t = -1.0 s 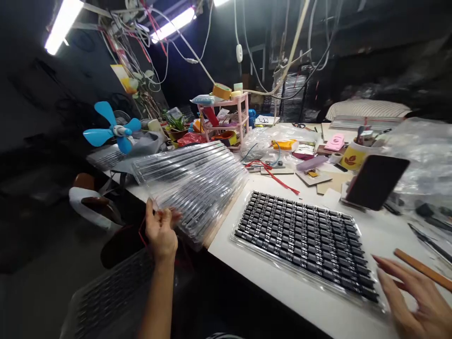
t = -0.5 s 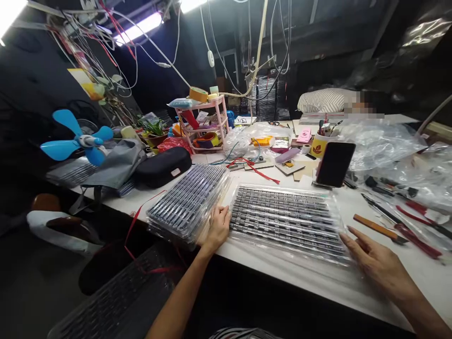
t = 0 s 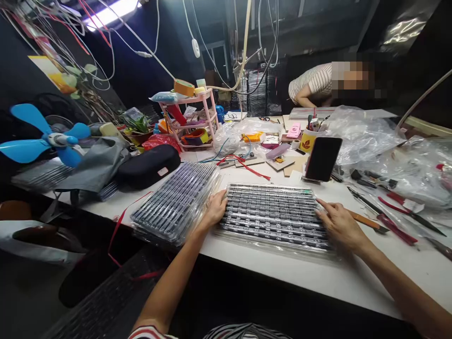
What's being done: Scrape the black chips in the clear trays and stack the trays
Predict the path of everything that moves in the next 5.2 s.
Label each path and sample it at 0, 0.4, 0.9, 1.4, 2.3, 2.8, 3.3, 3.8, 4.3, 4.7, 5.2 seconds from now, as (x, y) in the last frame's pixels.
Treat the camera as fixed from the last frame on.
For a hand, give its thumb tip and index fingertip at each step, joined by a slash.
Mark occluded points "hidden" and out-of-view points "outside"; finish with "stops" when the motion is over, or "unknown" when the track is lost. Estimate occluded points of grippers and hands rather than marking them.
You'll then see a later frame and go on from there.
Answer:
clear tray of black chips: (272, 218) (271, 213) (309, 275) (364, 323) outside outside hidden hidden hidden hidden hidden
clear ribbed tray lid: (272, 215) (271, 211) (308, 270) (356, 313) outside outside hidden hidden hidden hidden hidden
clear tray of black chips: (177, 199) (177, 199) (177, 199) (177, 199) (177, 199) (177, 199) (177, 199) (177, 199) (177, 199) (164, 211) (198, 246)
clear ribbed tray lid: hidden hidden hidden hidden hidden hidden hidden hidden hidden (177, 204) (210, 237)
left hand: (225, 198)/(228, 190) (234, 200)/(230, 190) (264, 215)/(267, 206) (314, 254)/(300, 241) outside unknown
right hand: (317, 208)/(316, 199) (317, 211)/(309, 199) outside/(430, 329) outside unknown

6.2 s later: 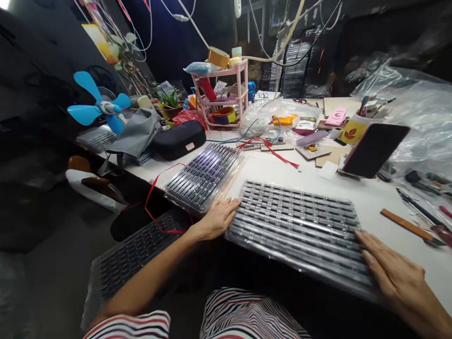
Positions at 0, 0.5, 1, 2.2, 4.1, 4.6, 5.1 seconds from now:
clear tray of black chips: (297, 231) (290, 254) (297, 213) (295, 212) (275, 200) (276, 200) (297, 211)
clear ribbed tray lid: (297, 229) (291, 252) (298, 211) (295, 209) (273, 200) (273, 197) (194, 163)
left hand: (234, 215)/(243, 202) (226, 224)/(235, 210) (244, 174)/(243, 179) (276, 201)/(279, 188) (240, 201)/(244, 192) (240, 197)/(242, 188) (163, 187)/(155, 182)
right hand: (370, 261)/(359, 232) (385, 296)/(370, 264) (368, 206)/(366, 219) (322, 207)/(316, 208) unknown

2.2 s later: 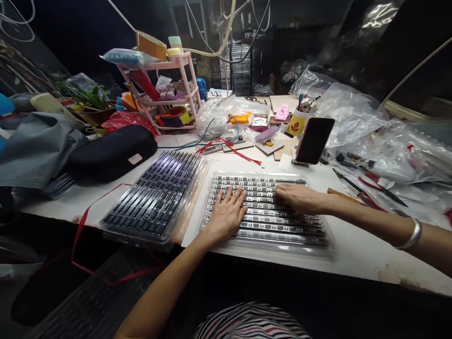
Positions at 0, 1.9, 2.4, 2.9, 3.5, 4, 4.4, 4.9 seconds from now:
clear tray of black chips: (265, 211) (246, 204) (246, 205) (267, 212) (267, 212) (262, 210) stops
clear ribbed tray lid: (265, 209) (243, 206) (242, 205) (141, 183) (146, 198) stops
left hand: (246, 207)/(246, 192) (209, 217)/(212, 205) (207, 216)/(207, 201) (86, 234)/(71, 228) (180, 214)/(182, 204) (207, 196)/(207, 188) (207, 197)/(206, 189) (212, 200)/(207, 185)

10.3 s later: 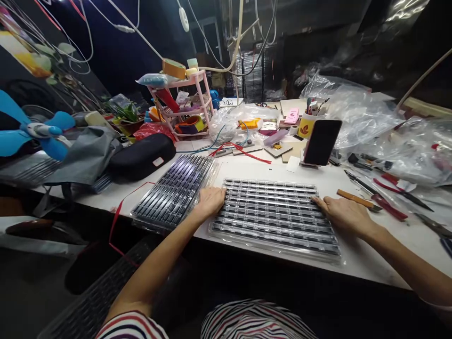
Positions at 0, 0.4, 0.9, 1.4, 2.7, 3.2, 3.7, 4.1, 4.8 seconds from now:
clear tray of black chips: (272, 216) (271, 212) (269, 208) stops
clear ribbed tray lid: (272, 213) (271, 209) (269, 204) (155, 193) (161, 190) stops
left hand: (227, 190)/(223, 197) (224, 204)/(221, 193) (224, 198)/(224, 186) (130, 211)/(119, 206) (258, 218)/(255, 191) (230, 196)/(227, 180) (229, 224)/(221, 197) (228, 226)/(221, 199) (230, 231)/(221, 201)
right hand: (314, 200)/(325, 210) (316, 226)/(315, 210) (320, 217)/(317, 200) (339, 211)/(336, 198) (264, 225)/(265, 191) (254, 224)/(254, 190) (240, 255)/(237, 211) (229, 226)/(230, 197) (244, 254)/(242, 217)

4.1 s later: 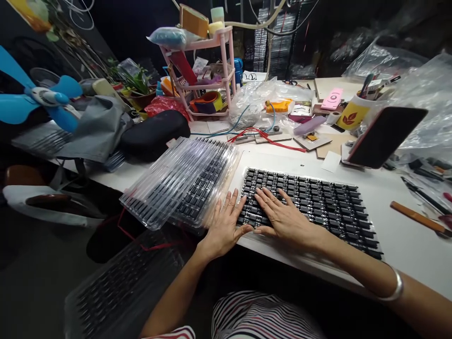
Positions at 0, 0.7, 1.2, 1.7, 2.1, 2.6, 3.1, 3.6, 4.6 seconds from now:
wooden-handled scraper: (420, 218) (420, 218) (420, 218) (411, 207) (403, 200) (307, 190) (298, 189) (292, 187) (388, 183)
left hand: (254, 229)/(245, 196) (255, 233)/(245, 197) (254, 230)/(243, 194) (261, 206)/(250, 180) (279, 218)/(268, 193) (300, 243)/(287, 211) (301, 244)/(288, 211) (302, 245)/(287, 211) (297, 252)/(285, 207)
right hand: (255, 229)/(255, 194) (273, 263)/(272, 222) (293, 247)/(291, 214) (416, 211)/(411, 216) (395, 195)/(382, 200) (301, 180)/(298, 184) (292, 185)/(291, 173) (281, 187)/(285, 178) (384, 174)/(393, 161)

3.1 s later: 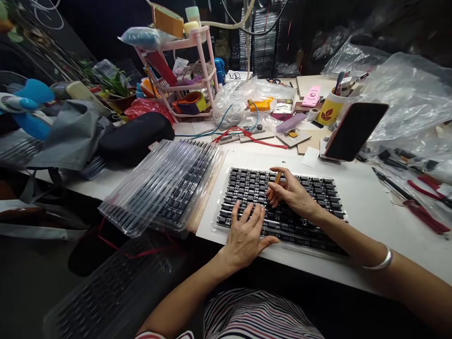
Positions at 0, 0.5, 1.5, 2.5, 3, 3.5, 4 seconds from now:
wooden-handled scraper: (275, 186) (269, 185) (356, 176) (368, 185) (367, 186) (358, 186) (375, 182)
left hand: (280, 241)/(268, 209) (280, 241)/(267, 209) (276, 248)/(265, 205) (309, 266)/(303, 216) (340, 279)/(327, 220) unknown
right hand: (268, 183)/(269, 171) (259, 186)/(264, 177) (350, 168)/(360, 155) (368, 176)/(362, 160) (368, 177)/(359, 161) (351, 180)/(344, 173) (375, 174)/(370, 166)

